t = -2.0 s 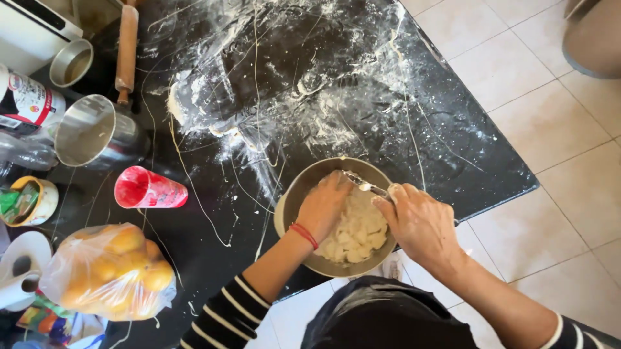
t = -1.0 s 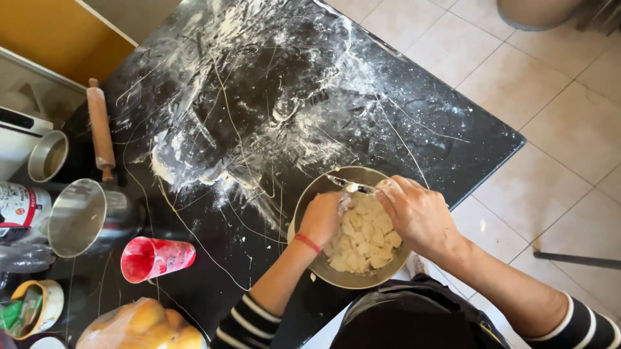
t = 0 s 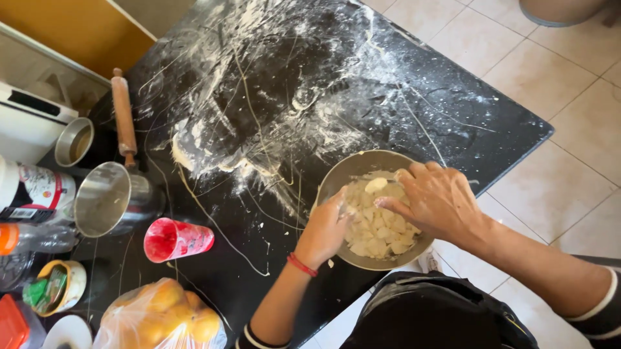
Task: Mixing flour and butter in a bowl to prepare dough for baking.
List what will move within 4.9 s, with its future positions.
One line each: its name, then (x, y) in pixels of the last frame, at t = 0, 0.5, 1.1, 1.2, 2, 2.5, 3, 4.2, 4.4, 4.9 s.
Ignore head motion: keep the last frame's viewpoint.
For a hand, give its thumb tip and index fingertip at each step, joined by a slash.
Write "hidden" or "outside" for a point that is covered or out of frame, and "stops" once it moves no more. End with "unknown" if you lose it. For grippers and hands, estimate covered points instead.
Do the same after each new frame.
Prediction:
small kitchen knife: (390, 183) (393, 189) (396, 194) (396, 192) (389, 165) (386, 163) (385, 180) (375, 182) stops
flour-coated butter pieces: (378, 221) (376, 220) (379, 229) (379, 226) (378, 219) (379, 222) (376, 229) (378, 222) (378, 224) (362, 212)
left hand: (357, 214)/(348, 189) (372, 193)/(361, 200) (398, 215)/(382, 216) (397, 220)/(387, 214) (358, 213)/(352, 213) (388, 200)/(388, 194) (377, 211)/(375, 197) (378, 231)/(385, 231) (359, 214)/(358, 214) (405, 243)/(405, 233)
right hand: (381, 199)/(408, 189) (393, 190)/(409, 191) (396, 190)/(410, 194) (397, 189)/(412, 194) (403, 175)/(405, 171) (401, 170)/(405, 169) (391, 199)/(409, 183) (396, 183)/(399, 183) (395, 182)/(400, 183) (387, 180)/(393, 176)

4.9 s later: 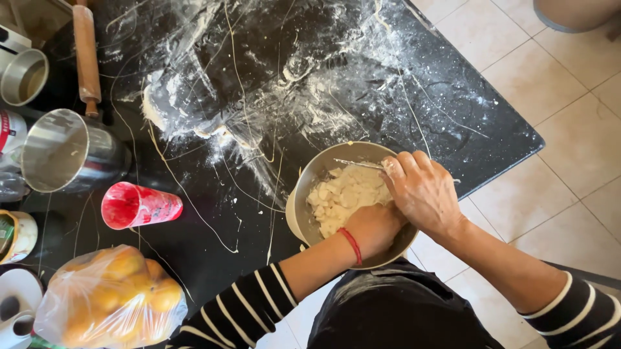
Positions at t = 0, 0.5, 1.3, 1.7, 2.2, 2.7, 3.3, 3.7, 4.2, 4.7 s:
small kitchen knife: (370, 166) (369, 180) (371, 180) (379, 166) (375, 163) (376, 163) (366, 188) (370, 184) (356, 192) (365, 179)
flour-coated butter pieces: (351, 199) (355, 209) (359, 209) (364, 208) (366, 210) (368, 214) (368, 213) (362, 216) stops
left hand: (392, 236)/(393, 225) (361, 203)/(364, 190) (349, 216)/(348, 205) (344, 185)/(341, 181) (356, 196)/(351, 191) (356, 197)/(360, 192) (367, 209)/(367, 205) (355, 215)/(362, 208) (343, 197)/(350, 209) (339, 199)/(341, 200)
right hand: (384, 170)/(392, 167) (374, 212)/(397, 183) (364, 194)/(397, 192) (385, 177)/(408, 177) (385, 171)/(405, 175) (396, 173)/(405, 175) (371, 205)/(400, 209) (369, 207)/(399, 215) (360, 209)/(390, 215) (376, 181)/(401, 194)

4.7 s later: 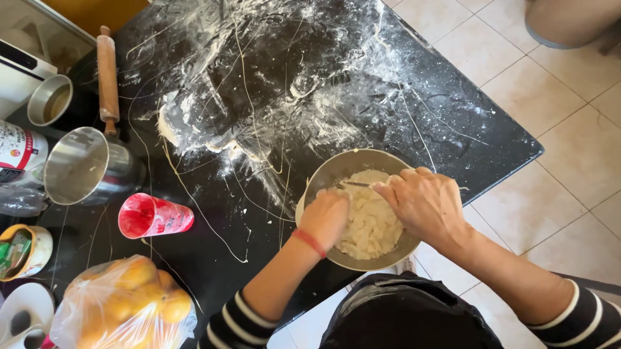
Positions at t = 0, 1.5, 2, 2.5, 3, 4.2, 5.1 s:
small kitchen knife: (369, 185) (376, 173) (375, 176) (372, 186) (371, 188) (379, 188) (389, 176)
left hand: (344, 207)/(346, 208) (341, 219)/(341, 221) (347, 248)/(354, 232) (358, 216)/(365, 197) (360, 216)/(362, 196) (369, 220)/(344, 192) (388, 189)/(383, 199)
right hand: (379, 186)/(404, 199) (393, 180)/(406, 186) (392, 180)/(406, 188) (372, 227)/(397, 198) (370, 227)/(396, 203) (382, 199)/(409, 205) (400, 180)/(401, 178)

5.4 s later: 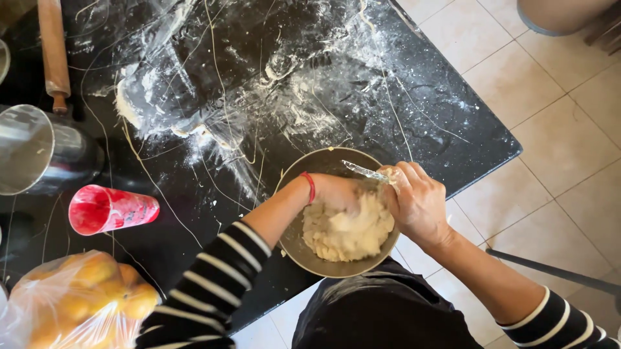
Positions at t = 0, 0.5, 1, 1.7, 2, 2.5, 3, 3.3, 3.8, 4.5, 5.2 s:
small kitchen knife: (371, 174) (368, 172) (370, 164) (350, 188) (354, 194) (362, 189) (342, 181) (342, 191) (362, 187) stops
flour-coated butter pieces: (349, 225) (354, 217) (337, 206) (344, 224) (346, 224) (347, 217) (339, 221) (342, 223) (350, 218) (349, 226) (350, 213)
left hand: (353, 212)/(361, 211) (330, 228)/(327, 222) (376, 211)/(369, 220) (351, 204)/(337, 167) (351, 216)/(330, 169) (318, 213)/(315, 213) (330, 198)/(328, 187) (332, 206)/(336, 197) (329, 218)/(323, 200) (374, 202)/(357, 197) (341, 204)/(341, 204)
right hand: (384, 178)/(384, 172) (385, 179)/(385, 170) (377, 174)/(388, 161) (353, 200)/(381, 208) (354, 201)/(386, 218) (370, 195)/(387, 194) (344, 207)/(374, 195) (343, 216)/(374, 210) (348, 203)/(384, 193) (374, 183)/(388, 182) (374, 187)/(387, 186)

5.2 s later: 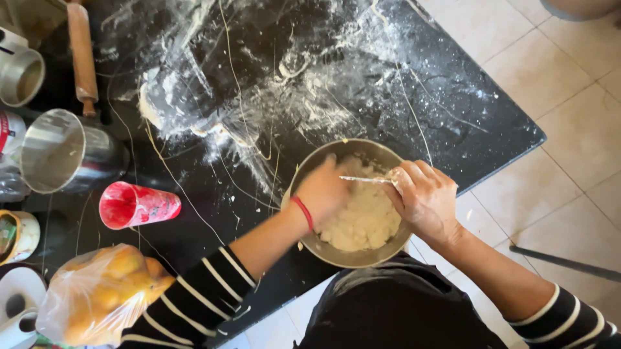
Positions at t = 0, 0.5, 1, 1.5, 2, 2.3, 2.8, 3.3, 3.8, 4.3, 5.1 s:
small kitchen knife: (373, 180) (370, 182) (364, 176) (365, 183) (365, 177) (362, 177) (367, 190) (368, 184) (373, 178) (363, 178) (357, 185)
flour-coated butter pieces: (360, 209) (353, 199) (356, 207) (354, 203) (349, 202) (348, 202) (351, 202) (351, 200) (364, 212) (359, 205) (357, 207)
left hand: (351, 200)/(351, 200) (364, 228)/(380, 220) (359, 212)/(362, 200) (346, 188)/(353, 191) (349, 188)/(352, 195) (346, 197)/(349, 209) (349, 210)/(352, 188) (368, 234)/(357, 221) (351, 178)/(352, 182) (350, 197)/(356, 191) (345, 197)/(351, 196)
right hand: (382, 183)/(396, 182) (379, 185)/(394, 183) (381, 183)/(394, 182) (369, 217)/(390, 183) (365, 209)/(391, 182) (360, 208)/(387, 198) (361, 200)/(385, 227) (376, 195)/(405, 196) (382, 187)/(404, 190) (365, 210)/(391, 190) (359, 209)/(389, 202)

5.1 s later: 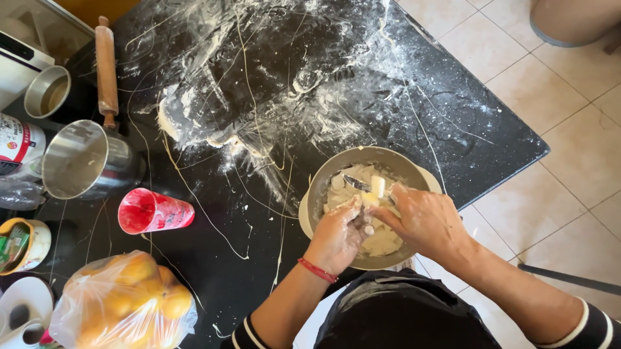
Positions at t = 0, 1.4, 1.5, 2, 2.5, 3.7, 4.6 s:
left hand: (357, 202)/(363, 201) (360, 203)/(367, 193) (364, 204)/(371, 194) (363, 206)/(367, 199) (354, 205)/(354, 198) (359, 210)/(356, 215) (371, 223)/(370, 200)
right hand: (372, 212)/(400, 205) (374, 216)/(408, 199) (372, 216)/(406, 202) (368, 215)/(404, 206) (376, 199)/(409, 203) (387, 186)/(399, 188) (378, 221)/(406, 215)

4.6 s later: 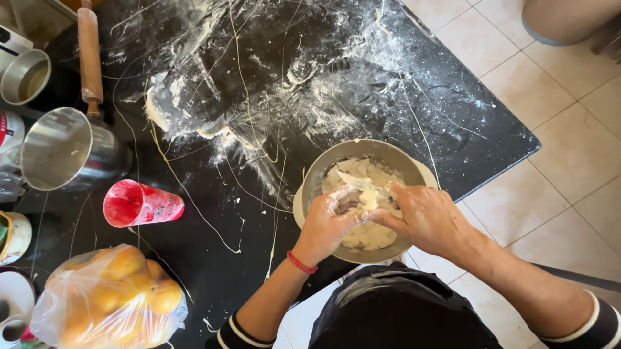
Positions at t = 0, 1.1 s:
small kitchen knife: (369, 187) (382, 181)
left hand: (366, 219)/(365, 195) (346, 188)/(335, 182)
right hand: (372, 216)/(401, 210) (393, 189)/(416, 189)

